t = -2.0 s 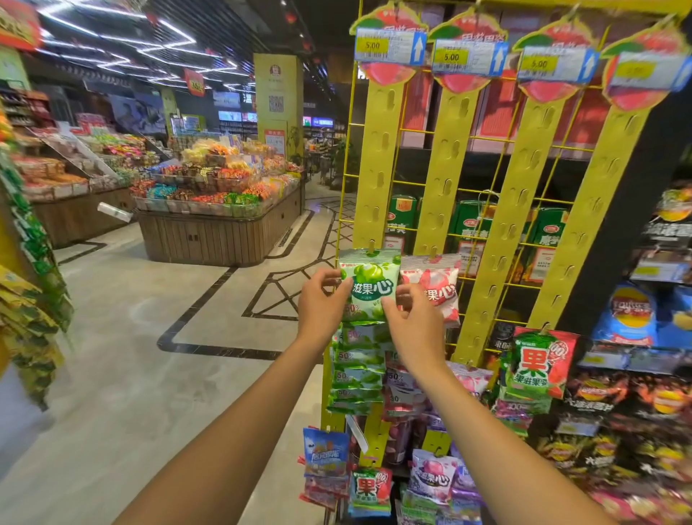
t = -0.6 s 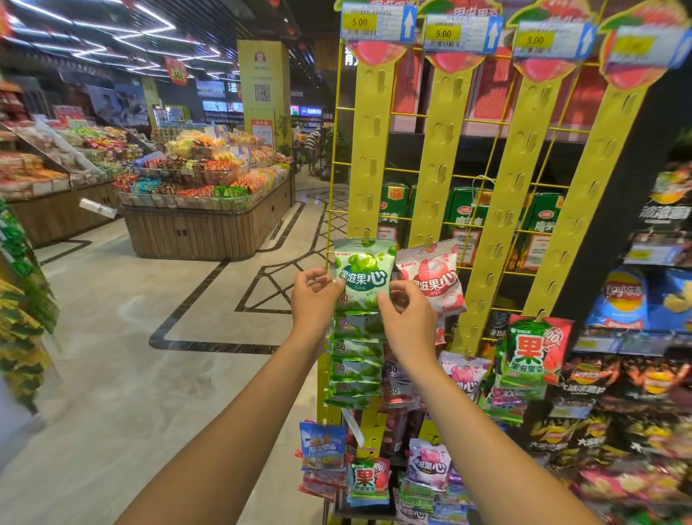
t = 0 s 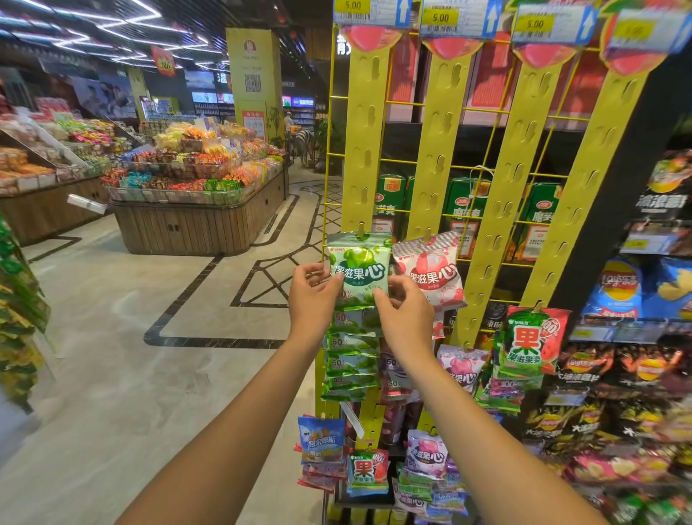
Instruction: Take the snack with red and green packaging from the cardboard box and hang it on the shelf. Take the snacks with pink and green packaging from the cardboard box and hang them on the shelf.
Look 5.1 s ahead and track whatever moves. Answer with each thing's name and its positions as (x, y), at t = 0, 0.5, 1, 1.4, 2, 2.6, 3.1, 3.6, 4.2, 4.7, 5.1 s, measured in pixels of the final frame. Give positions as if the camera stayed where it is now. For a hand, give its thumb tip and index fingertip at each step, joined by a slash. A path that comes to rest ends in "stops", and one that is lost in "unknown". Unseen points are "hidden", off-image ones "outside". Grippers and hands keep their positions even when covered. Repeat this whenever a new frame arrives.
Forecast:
left hand: (339, 273)/(323, 266) (350, 293)/(332, 268) (452, 376)/(437, 329) (672, 499)/(636, 434) outside outside outside outside outside outside outside
right hand: (378, 289)/(383, 282) (382, 304)/(392, 280) (509, 376)/(511, 342) outside outside outside outside outside outside outside outside

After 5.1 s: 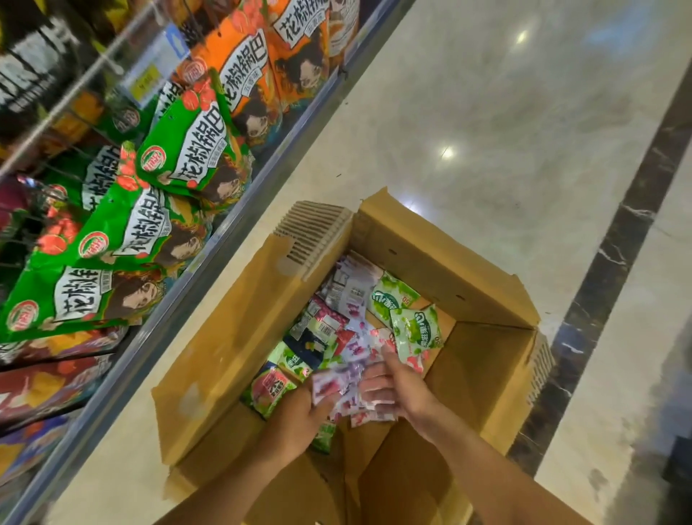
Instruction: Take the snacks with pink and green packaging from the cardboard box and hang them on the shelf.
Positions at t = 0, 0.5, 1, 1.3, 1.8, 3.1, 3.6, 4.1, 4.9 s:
purple and white grape gummy packet: (344, 388) (328, 372) (320, 365) (333, 344) hidden hidden hidden hidden hidden
green apple gummy packet: (416, 329) (410, 327) (412, 325) (473, 326) hidden hidden hidden hidden hidden
left hand: (341, 393)/(341, 386) (336, 359)/(316, 356) (312, 326)/(316, 325) (293, 361)/(288, 358) unknown
right hand: (381, 351)/(363, 377) (424, 344)/(411, 305) (413, 343)/(430, 332) (454, 329)/(474, 323) unknown

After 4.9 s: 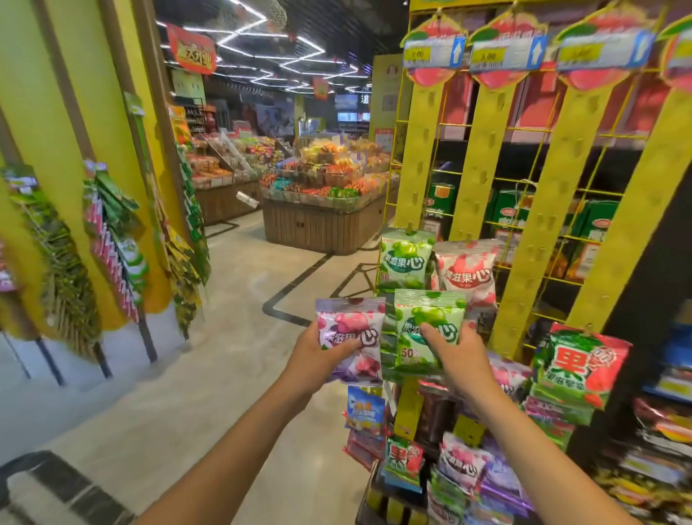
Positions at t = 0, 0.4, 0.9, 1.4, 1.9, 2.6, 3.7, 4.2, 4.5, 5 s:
purple and white grape gummy packet: (350, 338) (353, 275) (353, 248) (350, 251) (349, 257) (360, 268) (498, 372) (512, 355) (510, 354) (506, 366)
green apple gummy packet: (428, 330) (427, 266) (412, 227) (410, 230) stops
left hand: (357, 345)/(349, 323) (360, 276)/(354, 259) (359, 248)/(356, 233) (355, 248)/(352, 234) (353, 255)/(353, 242) (364, 268)/(366, 251) (490, 366)/(478, 359) (481, 361)/(485, 345) (476, 365)/(485, 340) (473, 385)/(477, 355)
right hand: (422, 321)/(433, 320) (431, 274)/(434, 276) (416, 230)/(429, 220) (410, 229)/(433, 223) (407, 240)/(426, 234) (410, 266)/(431, 251) (518, 388)/(520, 381) (538, 375)/(540, 364) (534, 374)/(539, 356) (526, 389)/(530, 370)

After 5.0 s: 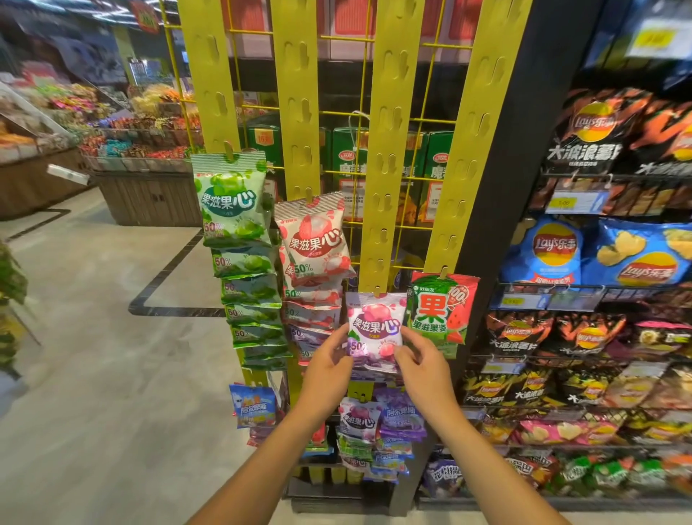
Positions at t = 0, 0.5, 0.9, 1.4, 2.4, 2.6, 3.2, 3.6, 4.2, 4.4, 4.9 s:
left hand: (347, 359)/(347, 324) (351, 333)/(352, 324) (351, 365)/(342, 335) (340, 459)/(340, 397) outside outside outside outside outside outside outside
right hand: (397, 347)/(399, 325) (385, 358)/(396, 329) (389, 359)/(397, 330) (402, 449)/(419, 397) outside outside outside outside outside outside outside

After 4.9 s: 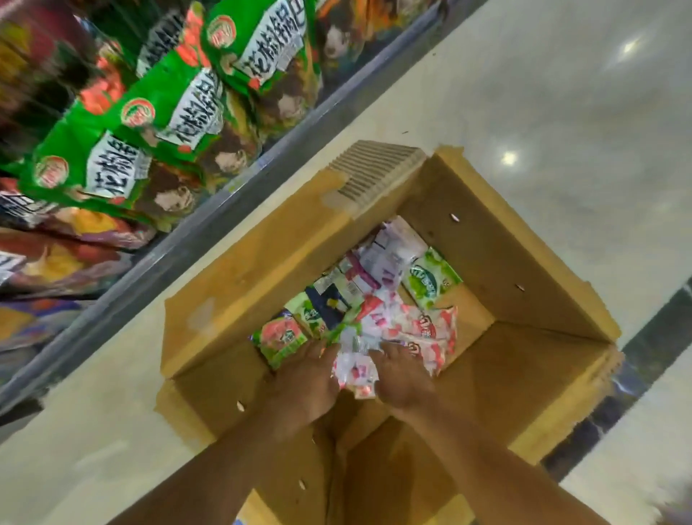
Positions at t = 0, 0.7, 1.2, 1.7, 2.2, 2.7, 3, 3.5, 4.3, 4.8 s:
purple and white grape gummy packet: (357, 360) (379, 354) (331, 360) (304, 354) (298, 359) (255, 461) hidden hidden hidden hidden
green and pink guava gummy packet: (339, 293) (339, 293) (339, 293) (339, 293) (357, 301) (344, 336) outside hidden hidden hidden
left hand: (336, 377)/(337, 336) (314, 362)/(319, 334) (339, 354)/(322, 345) (314, 359)/(293, 333) (318, 349)/(293, 331) (192, 307)/(286, 357) unknown
right hand: (384, 379)/(371, 345) (390, 355)/(387, 330) (375, 351)/(364, 347) (354, 305)/(356, 290) (374, 317)/(371, 303) outside unknown

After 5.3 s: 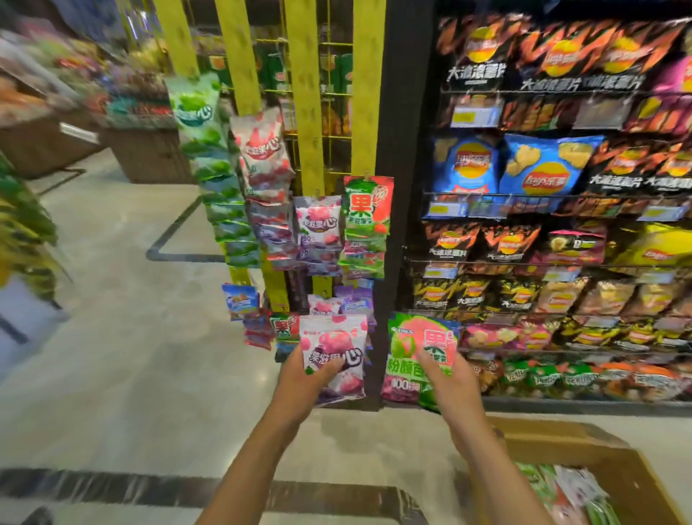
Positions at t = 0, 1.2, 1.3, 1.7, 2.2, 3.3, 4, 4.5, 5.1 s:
purple and white grape gummy packet: (333, 356) (270, 276) (283, 268) (303, 251) (305, 250) (304, 253) (310, 231) (315, 225) (315, 185)
green and pink guava gummy packet: (419, 359) (331, 275) (341, 265) (370, 184) stops
left hand: (340, 359)/(328, 338) (277, 268)/(265, 259) (289, 263)/(279, 252) (309, 249)/(296, 236) (310, 244)/(298, 232) (309, 251)/(301, 238) (303, 216)/(302, 219) (294, 232)/(294, 230) (294, 196)/(293, 182)
right hand: (418, 347)/(425, 344) (325, 258)/(343, 253) (337, 246)/(353, 244) (370, 171)/(371, 170) (366, 166)/(365, 166) (372, 225)/(368, 229) (333, 237)/(333, 232) (339, 234)/(334, 229) (335, 206)/(334, 192)

